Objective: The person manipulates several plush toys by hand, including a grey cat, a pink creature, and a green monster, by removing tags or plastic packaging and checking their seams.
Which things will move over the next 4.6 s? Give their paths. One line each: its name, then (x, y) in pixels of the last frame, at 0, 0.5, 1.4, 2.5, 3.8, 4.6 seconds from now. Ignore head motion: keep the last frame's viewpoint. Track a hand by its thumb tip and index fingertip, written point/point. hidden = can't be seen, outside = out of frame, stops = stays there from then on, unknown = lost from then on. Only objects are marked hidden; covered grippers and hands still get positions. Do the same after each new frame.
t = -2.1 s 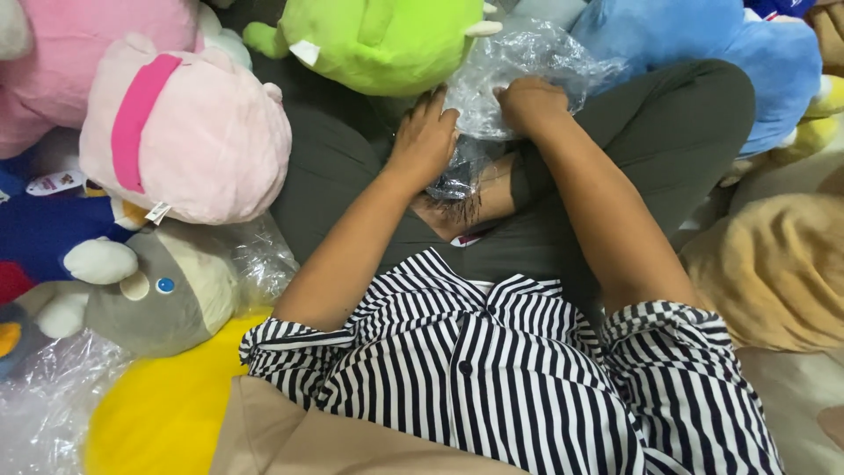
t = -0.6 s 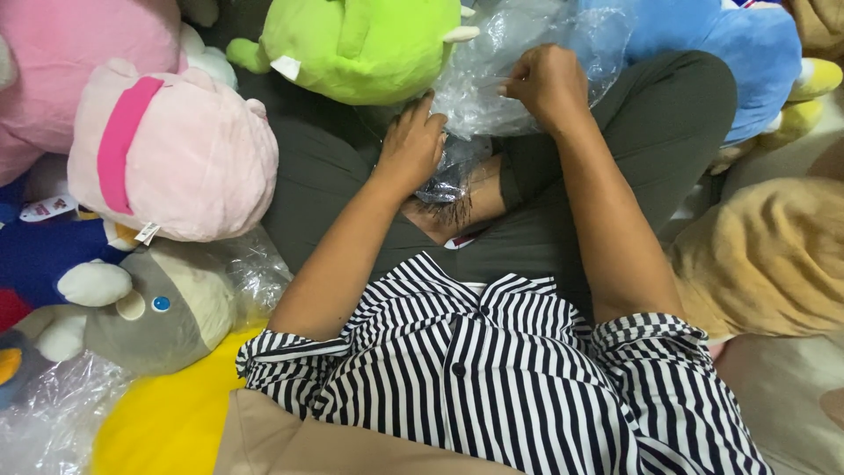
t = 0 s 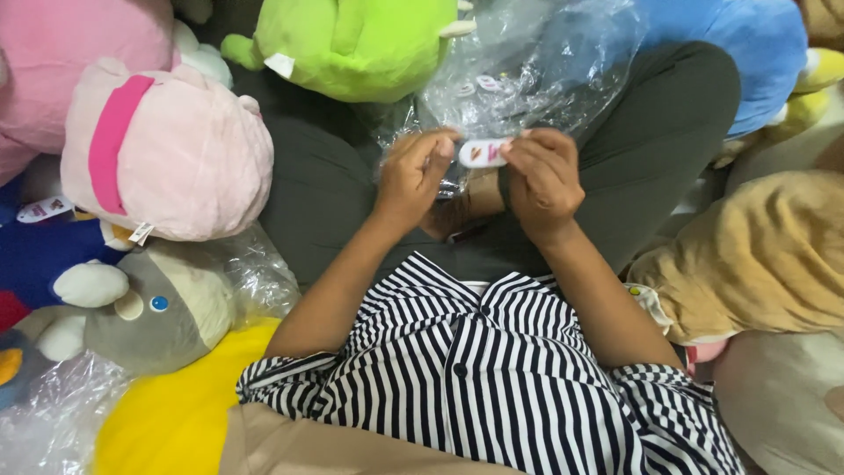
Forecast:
white oval tag with pink print: (484, 153) (470, 163) (432, 159) (441, 163) (454, 183) (450, 182)
thin black tag string: hidden hidden hidden (486, 163) (462, 171) (458, 178)
left hand: (453, 146)/(459, 138) (452, 160)/(453, 147) (429, 157)/(435, 170) (438, 161)/(443, 173) (445, 178)/(450, 171) (443, 176)/(443, 176)
right hand: (502, 147)/(498, 148) (488, 173)/(481, 162) (481, 206)/(484, 201) (500, 172)/(504, 171) (465, 176)/(469, 173) (464, 178)/(464, 176)

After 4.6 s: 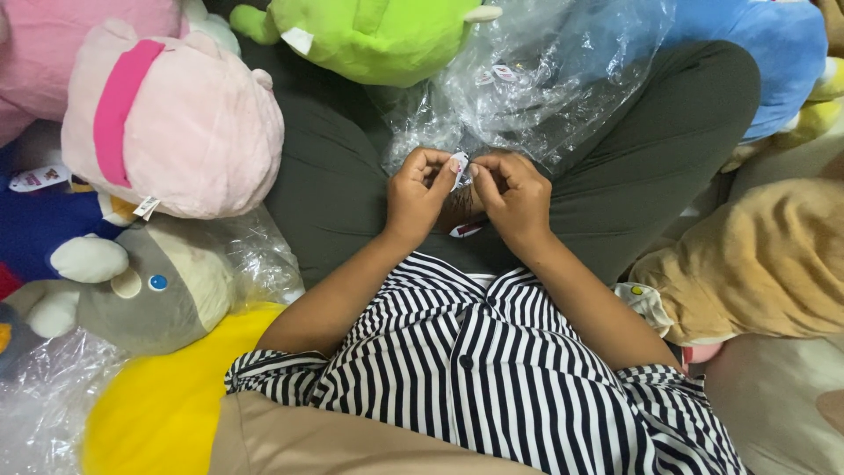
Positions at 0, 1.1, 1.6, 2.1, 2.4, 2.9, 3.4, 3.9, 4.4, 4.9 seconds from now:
green one-eyed monster plush: (372, 29) (372, 29) (372, 29) (372, 29) (372, 29) (372, 29) (372, 29) (372, 29) outside outside
white oval tag with pink print: (459, 168) (464, 176) (466, 176) (466, 177) (462, 180) (456, 184) (449, 189) hidden hidden hidden
thin black tag string: (468, 164) (467, 173) (467, 171) (467, 170) (474, 160) (469, 164) (447, 175) (425, 158) (418, 116) (410, 68)
left hand: (453, 161)/(451, 161) (460, 166)/(459, 165) (466, 167)/(463, 161) (465, 170)/(462, 163) (465, 165)/(465, 162) (465, 168)/(468, 161) (448, 185)/(452, 184) (415, 156)/(418, 157) (304, 55)/(281, 20) (364, 70)/(366, 62)
right hand: (475, 164)/(475, 162) (476, 167)/(475, 170) (473, 167)/(471, 171) (472, 165)/(471, 167) (475, 164)/(480, 152) (481, 165)/(483, 162) (452, 187)/(444, 178) (434, 163)/(429, 155) (394, 91)/(388, 89) (428, 75)/(428, 80)

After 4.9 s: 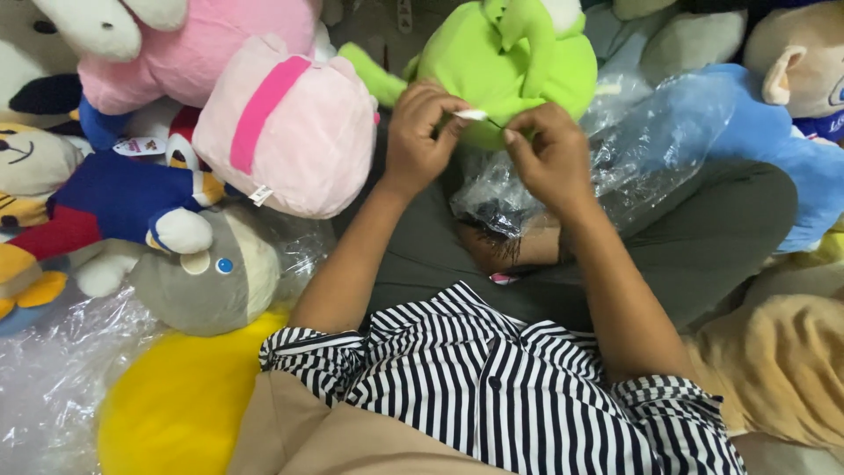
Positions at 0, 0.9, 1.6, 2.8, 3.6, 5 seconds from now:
green one-eyed monster plush: (506, 69) (517, 83) (517, 87) stops
thin black tag string: (496, 124) (510, 149) (507, 147) (504, 155) stops
left hand: (469, 118)/(466, 111) (489, 135)/(487, 133) (491, 143)/(491, 139) (493, 155)/(483, 148) (495, 153)/(488, 148) (495, 155)/(494, 150)
right hand: (509, 133)/(509, 137) (530, 153)/(529, 154) (526, 149)/(526, 152) (524, 152)/(519, 155) (526, 153)/(522, 157) (517, 156)/(514, 160)

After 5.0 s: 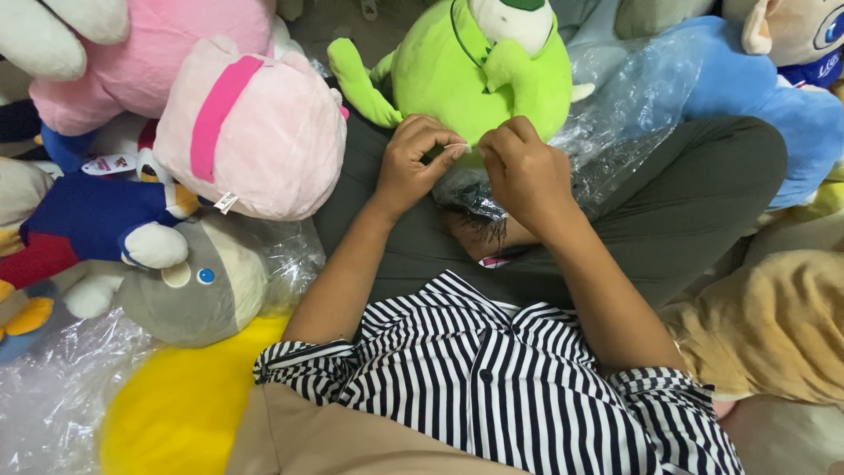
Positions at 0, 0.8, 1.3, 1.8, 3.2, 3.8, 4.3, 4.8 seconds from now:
left hand: (464, 145)/(463, 141) (461, 145)/(460, 134) (451, 140)/(451, 133) (438, 132)/(440, 131) (461, 144)/(465, 128) (462, 153)/(466, 133) (459, 153)/(461, 134) (463, 153)/(467, 139)
right hand: (487, 144)/(485, 149) (475, 147)/(467, 142) (478, 145)/(474, 143) (486, 147)/(493, 125) (493, 137)/(491, 120) (482, 144)/(480, 131) (480, 148)/(477, 138) (482, 148)/(477, 146)

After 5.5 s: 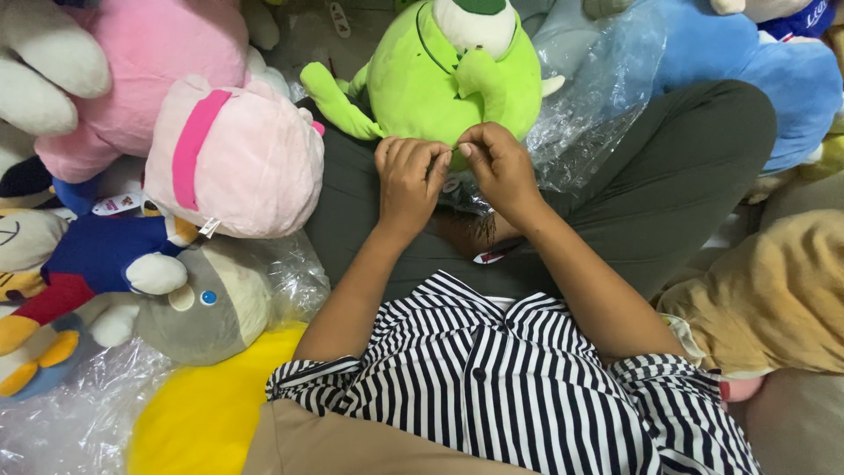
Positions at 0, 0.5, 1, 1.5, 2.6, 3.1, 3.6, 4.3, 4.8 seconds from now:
green one-eyed monster plush: (454, 82) (454, 82) (454, 82) (443, 83) outside (126, 24) outside outside outside
pale pink plush with bright pink stripe: (235, 160) (235, 160) (235, 160) (235, 160) (235, 160) (235, 160) (235, 160) (317, 161) (468, 152)
thin black tag string: (454, 148) (453, 150) (450, 149) (428, 148) hidden hidden hidden hidden hidden
left hand: (448, 153)/(447, 153) (448, 155)/(445, 156) (447, 154)/(445, 156) (390, 140)/(350, 127) (189, 52)/(94, 75) (127, 78)/(124, 35) (56, 237)/outside (280, 253)/(221, 210) (404, 231)/(359, 170)
right hand: (464, 145)/(461, 141) (461, 147)/(458, 150) (458, 147)/(454, 151) (475, 120)/(527, 79) (309, 48)/outside (336, 88)/(306, 33) (437, 124)/(429, 121) (442, 146)/(397, 136) (544, 163)/(470, 126)

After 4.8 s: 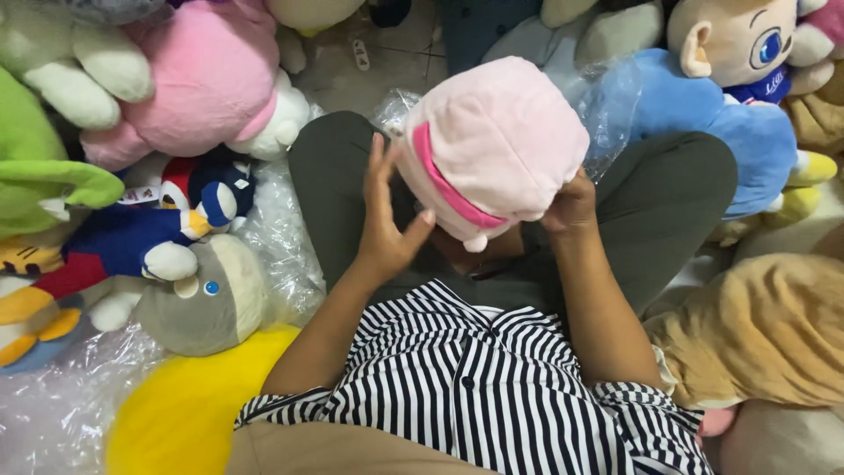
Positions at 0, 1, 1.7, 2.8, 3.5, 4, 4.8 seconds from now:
pale pink plush with bright pink stripe: (492, 148) (490, 162) (483, 168) (394, 224) (410, 238) stops
left hand: (432, 209)/(399, 150) (413, 162)/(424, 143) (413, 163)/(414, 159) (378, 182)/(374, 186) (413, 181)/(416, 154) stops
right hand: (561, 154)/(494, 127) (501, 168)/(476, 133) (481, 182)/(469, 148) (481, 188)/(466, 166) (437, 185)/(432, 176) (443, 184)/(457, 176) (432, 193)/(433, 191)

